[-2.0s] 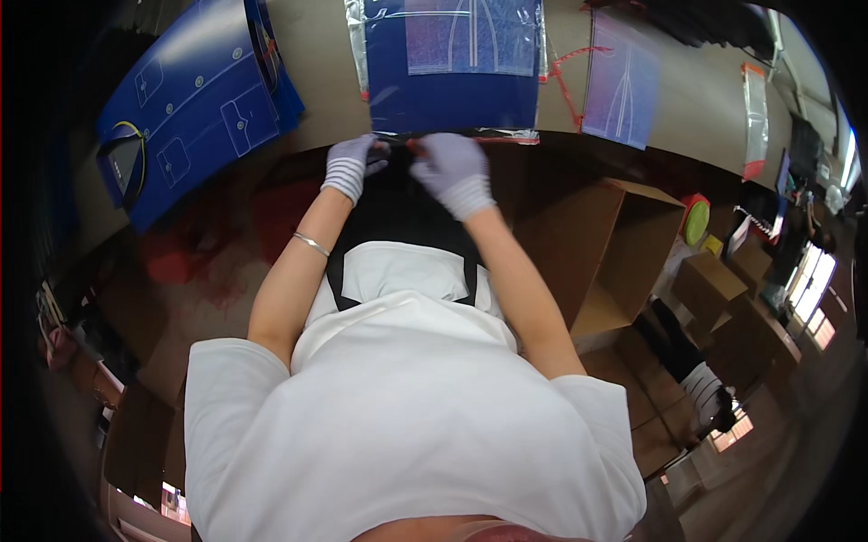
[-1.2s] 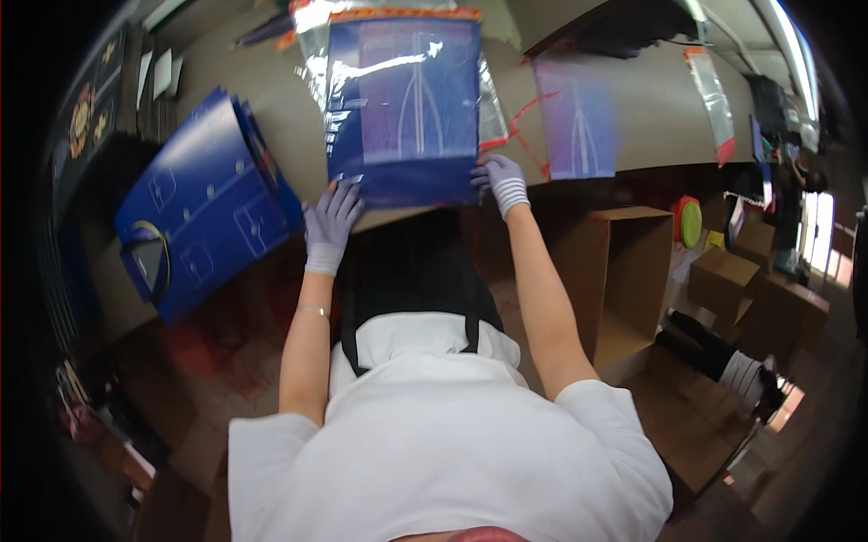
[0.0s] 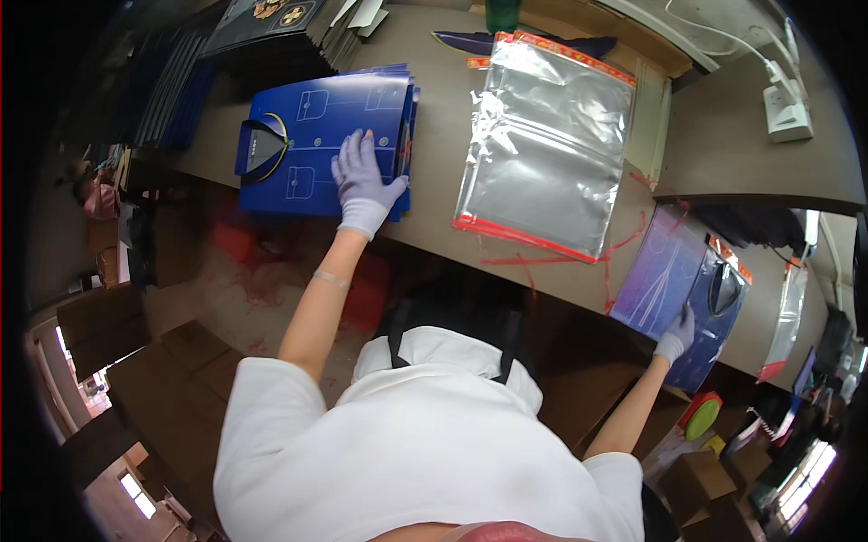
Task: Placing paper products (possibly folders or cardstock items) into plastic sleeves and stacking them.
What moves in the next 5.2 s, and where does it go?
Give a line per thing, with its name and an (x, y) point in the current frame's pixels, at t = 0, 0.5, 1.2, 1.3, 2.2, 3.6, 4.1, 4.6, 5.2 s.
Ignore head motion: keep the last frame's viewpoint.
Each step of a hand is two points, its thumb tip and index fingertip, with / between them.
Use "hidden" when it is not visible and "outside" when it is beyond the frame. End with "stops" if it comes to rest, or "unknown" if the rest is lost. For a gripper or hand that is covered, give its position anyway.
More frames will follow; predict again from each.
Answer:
blue paper shirt: (323, 145) (316, 151) (641, 244) (649, 284) (583, 350) (541, 318) (529, 265) (539, 267) (522, 237)
clear sleeve with orange header: (545, 149) (545, 149) (545, 149) (545, 163) (548, 157) (551, 155) (553, 144) (561, 156) (529, 195)
left hand: (394, 171)/(373, 138) (367, 203)/(344, 170) (486, 262)/(495, 252) (509, 223)/(517, 219) (530, 143)/(533, 142) (475, 207)/(475, 202) (495, 177)/(490, 175) (500, 180)/(499, 181) (444, 292)/(444, 292)
right hand: (679, 315)/(685, 304) (371, 196)/(391, 214) (616, 326)/(621, 316) (632, 366)/(637, 361) (566, 434)/(581, 426) (522, 391)/(530, 381) (513, 356)/(509, 363) (620, 244)/(623, 242) (541, 359)/(535, 357)

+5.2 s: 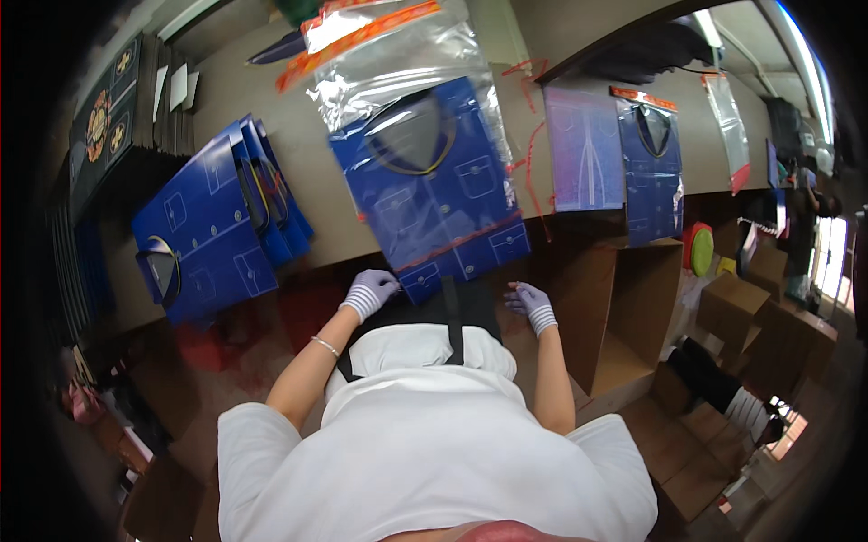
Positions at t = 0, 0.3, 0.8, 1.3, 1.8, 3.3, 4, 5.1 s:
blue paper shirt: (431, 190) (408, 193) (428, 202) (506, 179) (441, 123) (423, 163) (397, 180) (408, 150)
clear sleeve with orange header: (414, 149) (377, 163) (418, 175) (506, 169) (441, 118) (418, 160) (394, 180) (407, 146)
purple paper trousers: (585, 149) (585, 149) (585, 149) (585, 149) (579, 150) (422, 148) (399, 157) (411, 138)
left hand: (393, 284)/(393, 284) (319, 202)/(320, 200) (354, 215)/(351, 206) (404, 238)/(410, 240) (414, 236)/(413, 236) (411, 208)/(412, 203) (375, 259)/(379, 258) (319, 219)/(341, 203)
right hand: (519, 287)/(513, 287) (507, 170)/(507, 161) (503, 176)/(505, 173) (553, 294)/(569, 246) (568, 200)/(558, 223) (440, 232)/(437, 227) (388, 269)/(387, 259) (483, 142)/(493, 136)

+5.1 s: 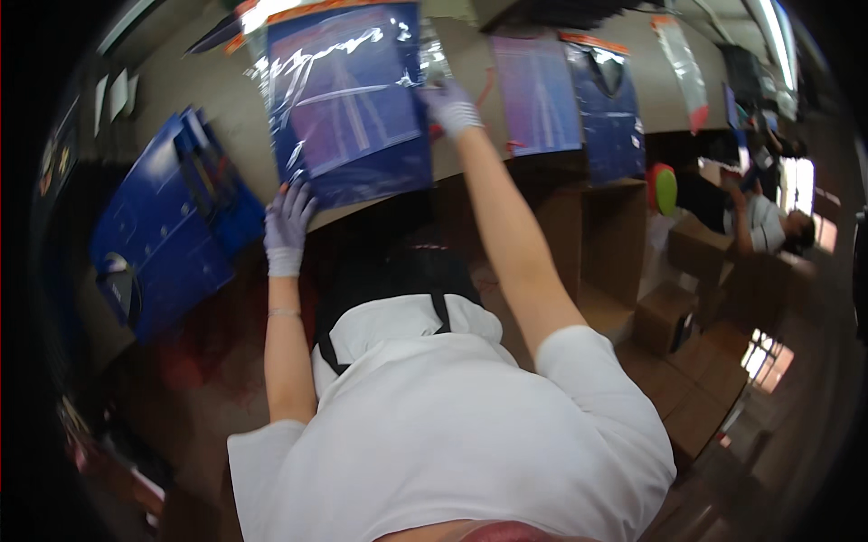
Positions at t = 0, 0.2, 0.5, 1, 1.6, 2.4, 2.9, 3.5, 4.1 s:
blue paper shirt: (350, 108) (383, 101) (616, 162) (612, 105) stops
clear sleeve with orange header: (349, 103) (382, 95) (609, 159) (613, 110) stops
purple paper trousers: (353, 99) (380, 94) (615, 170) (626, 100) stops
blue paper shirt: (156, 237) (156, 237) (156, 237) (149, 245) (62, 314) (530, 128) (539, 166) (523, 181) (468, 198)
clear sleeve with orange header: (321, 81) (321, 81) (321, 81) (321, 81) (321, 81) (339, 78) (337, 72) (346, 65) (345, 51)
left hand: (269, 201)/(289, 181) (265, 209)/(287, 191) (262, 214)/(283, 198) (238, 221)/(226, 213) unknown
right hand: (428, 93)/(439, 87) (455, 91)/(459, 80) (679, 155)/(673, 148) (588, 85)/(589, 86) (336, 275)/(305, 242) (546, 217)/(549, 212) (578, 279)/(590, 262) (556, 274)/(563, 267) (530, 254)/(530, 245)

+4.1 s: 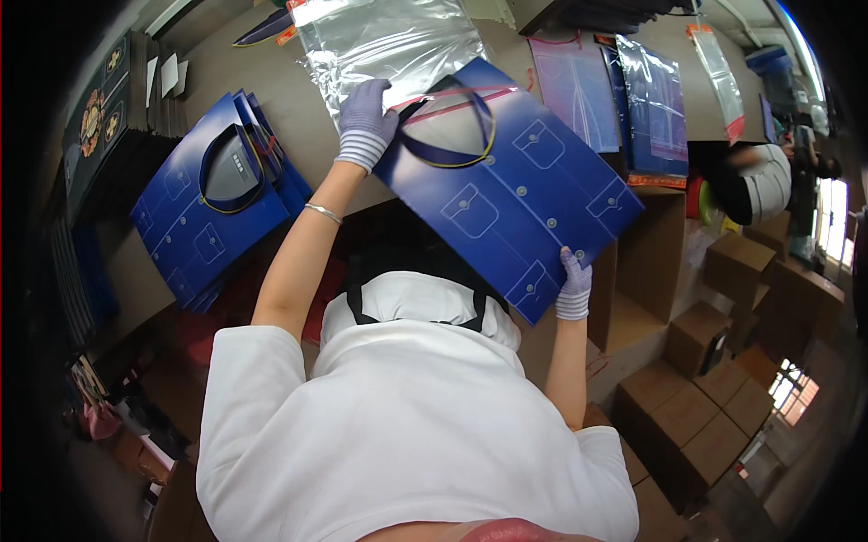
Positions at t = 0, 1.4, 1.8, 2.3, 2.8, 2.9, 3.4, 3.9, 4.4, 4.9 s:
blue paper shirt: (509, 187) (456, 158) (458, 154) (464, 140) (451, 49) (443, 80) (439, 73) stops
clear sleeve with orange header: (396, 47) (396, 56) (409, 57) (464, 131) (452, 48) (441, 77) (433, 75) (449, 64) (430, 70) (432, 74)
purple paper trousers: (576, 92) (576, 92) (576, 92) (576, 92) (576, 92) (576, 92) (601, 148) (533, 192) (530, 227) (541, 261)
left hand: (393, 109)/(388, 91) (373, 110)/(366, 112) (375, 122)/(372, 124) (411, 250)/(412, 248) (431, 248)/(436, 243) (427, 236)/(431, 232) (433, 158)/(435, 149) (475, 127)/(473, 126) (442, 127)/(440, 124) (438, 133)/(438, 131)
right hand: (565, 248)/(566, 241) (529, 160)/(529, 166) (518, 83)/(519, 82) (533, 222)/(529, 219) (469, 173)/(459, 149) (458, 183)/(452, 174) (609, 193)/(601, 196) (530, 262)/(522, 265) (559, 311)/(559, 305) (611, 257)/(602, 254)

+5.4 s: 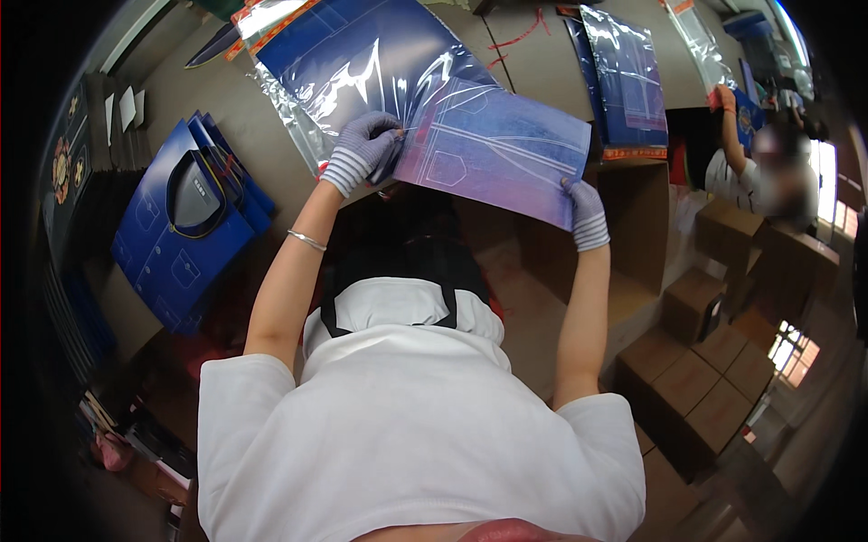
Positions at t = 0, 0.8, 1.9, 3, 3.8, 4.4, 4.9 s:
blue paper shirt: (373, 68) (373, 68) (361, 124) (325, 94) (683, 97) (738, 90) (752, 71)
clear sleeve with orange header: (370, 65) (382, 103) (366, 119) (326, 88) (683, 92) (735, 86) (752, 69)
purple paper trousers: (495, 149) (372, 78) (373, 90) (337, 74) (658, 104) hidden hidden
left hand: (397, 133)/(397, 128) (347, 205)/(358, 212) (338, 209)/(350, 210) (273, 194)/(294, 171) (318, 152)/(333, 145) outside outside
right hand: (567, 179)/(557, 179) (418, 202)/(417, 192) (359, 221)/(360, 212) (413, 95)/(428, 89) (647, 114)/(646, 108) (650, 30)/(642, 25) outside

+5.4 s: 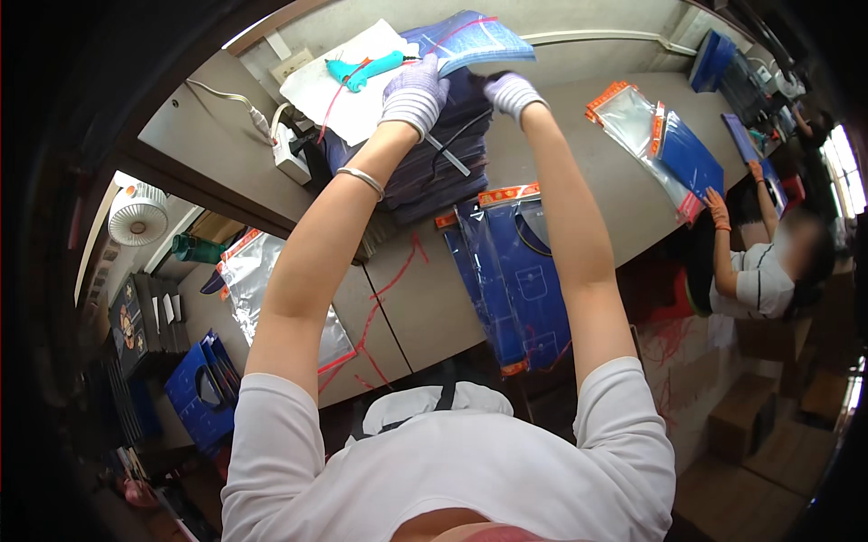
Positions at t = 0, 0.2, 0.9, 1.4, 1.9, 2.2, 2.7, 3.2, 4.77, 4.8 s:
stack of purple paper trousers: (458, 95) (447, 87) (441, 81) (442, 82) (436, 68) (458, 75) (467, 76) (464, 93) (656, 169) (658, 176)
light blue paper bundle tied with red string: (468, 41) (453, 30) (448, 27) (448, 37) (446, 30) (465, 33) (453, 33) (449, 27) (454, 74) (458, 74)
left hand: (443, 81)/(432, 66) (432, 78)/(424, 57) (425, 70)/(415, 56) (424, 80)/(417, 64) (421, 71)/(414, 63) (427, 73)/(420, 65) (423, 70)/(419, 60) (422, 65)/(414, 53) (432, 116)/(429, 100) (434, 116)/(430, 100)
right hand: (472, 77)/(489, 82) (450, 87)/(481, 97) (457, 65)/(464, 80) (457, 89)/(483, 96) (453, 80)/(456, 88) (424, 96)/(426, 105) (485, 79)/(483, 81) (502, 111)/(497, 136) (695, 243)/(685, 225) (694, 251)/(684, 233)

